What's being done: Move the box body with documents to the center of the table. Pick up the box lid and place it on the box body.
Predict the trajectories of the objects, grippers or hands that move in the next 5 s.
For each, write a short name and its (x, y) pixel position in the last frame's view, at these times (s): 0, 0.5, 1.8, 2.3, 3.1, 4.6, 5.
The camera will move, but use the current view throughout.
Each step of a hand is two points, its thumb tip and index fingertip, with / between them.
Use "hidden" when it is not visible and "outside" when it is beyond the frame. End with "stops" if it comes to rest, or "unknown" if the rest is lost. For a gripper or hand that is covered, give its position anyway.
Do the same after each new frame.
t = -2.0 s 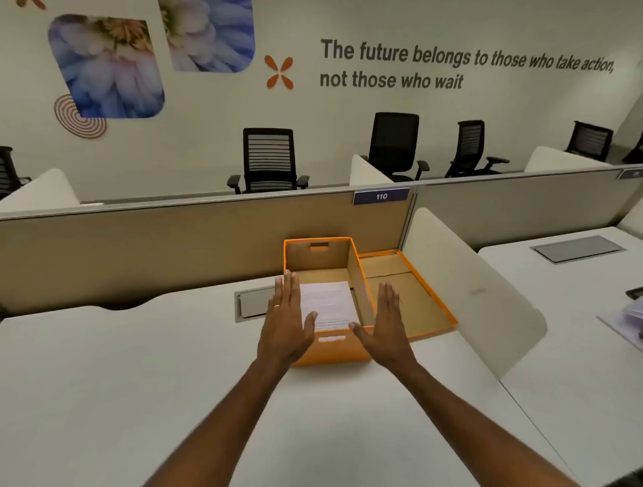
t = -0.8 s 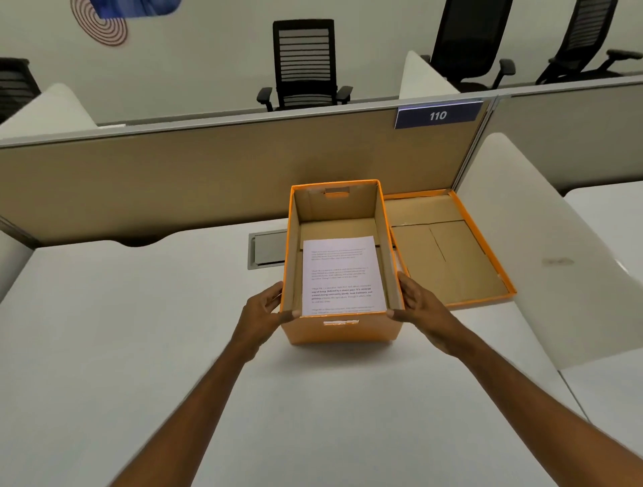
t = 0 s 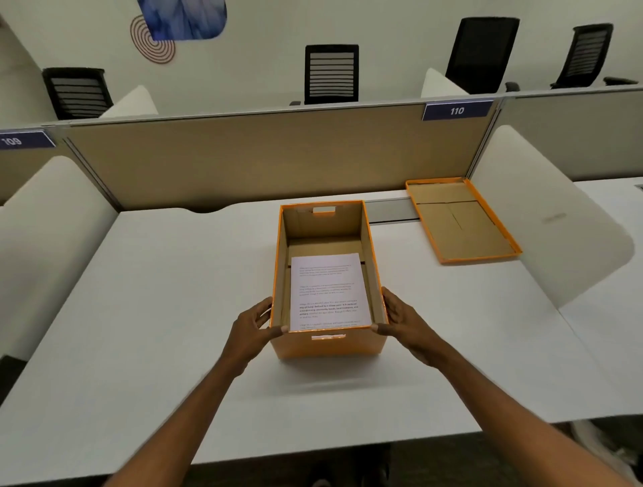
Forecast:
orange box body with documents: (328, 281) (322, 280) (331, 304) stops
orange box lid: (460, 220) (460, 220) (460, 220) (460, 220) (452, 220) (397, 169) (335, 228)
left hand: (291, 329)/(275, 297) (294, 319)/(280, 293) (472, 258)/(460, 240) (457, 264)/(441, 252) (434, 251)/(435, 246) (396, 239)/(377, 215) (331, 284)/(267, 262)
right hand: (370, 330)/(371, 287) (364, 322)/(371, 281) (487, 256)/(496, 240) (502, 262)/(510, 252) (501, 254)/(503, 242) (453, 237)/(435, 241) (383, 271)/(384, 260)

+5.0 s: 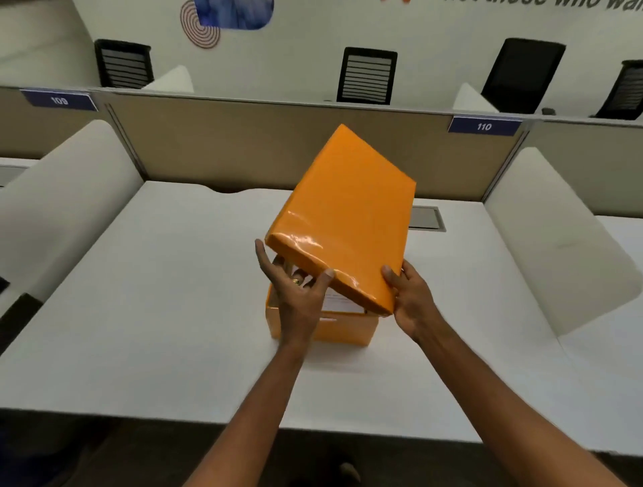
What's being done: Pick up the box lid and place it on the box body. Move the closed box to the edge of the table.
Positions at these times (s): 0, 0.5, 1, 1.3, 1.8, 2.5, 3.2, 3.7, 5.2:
orange box body with documents: (327, 306) (327, 306) (327, 306) (327, 306) (327, 306) (327, 306) (327, 306) (329, 275) (257, 265)
orange box lid: (345, 219) (335, 244) (329, 242) (326, 241) (323, 242) (332, 249) (329, 241) (328, 234) (251, 217)
left hand: (331, 267)/(274, 237) (288, 287)/(268, 281) (279, 299)/(264, 287) (289, 282)/(276, 259) (312, 241)/(297, 221) (310, 196)/(307, 188) (308, 205)/(297, 192) (297, 268)/(286, 244) (210, 270)/(192, 251)
right hand: (383, 265)/(387, 257) (368, 276)/(373, 261) (362, 276)/(374, 260) (360, 270)/(380, 248) (336, 237)/(357, 217) (344, 200)/(360, 187) (351, 223)/(369, 205) (357, 273)/(379, 251) (295, 262)/(305, 246)

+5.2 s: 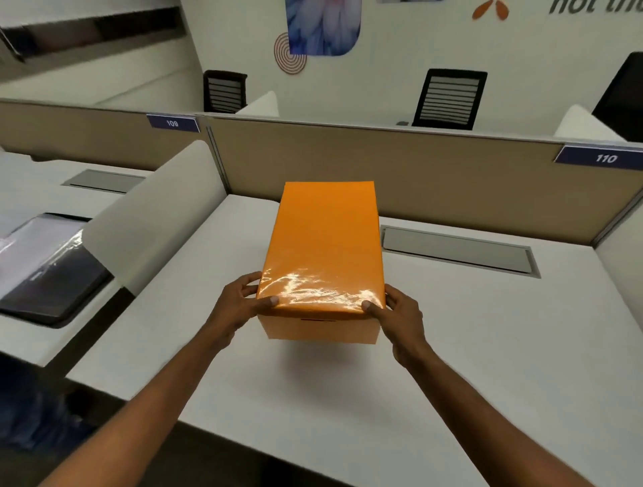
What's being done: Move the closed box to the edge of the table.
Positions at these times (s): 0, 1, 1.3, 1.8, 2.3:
orange box body with documents: (321, 291) (211, 216) (209, 212) (206, 205) (198, 206)
orange box lid: (325, 246) (208, 184) (207, 185) (205, 184) (199, 184)
left hand: (279, 296)/(263, 272) (164, 219)/(169, 210) (171, 213)/(174, 204) (197, 233)/(197, 216) (197, 225)/(195, 206)
right hand: (365, 300)/(377, 282) (221, 217)/(229, 208) (212, 221)/(226, 213) (209, 234)/(207, 214) (206, 224)/(226, 206)

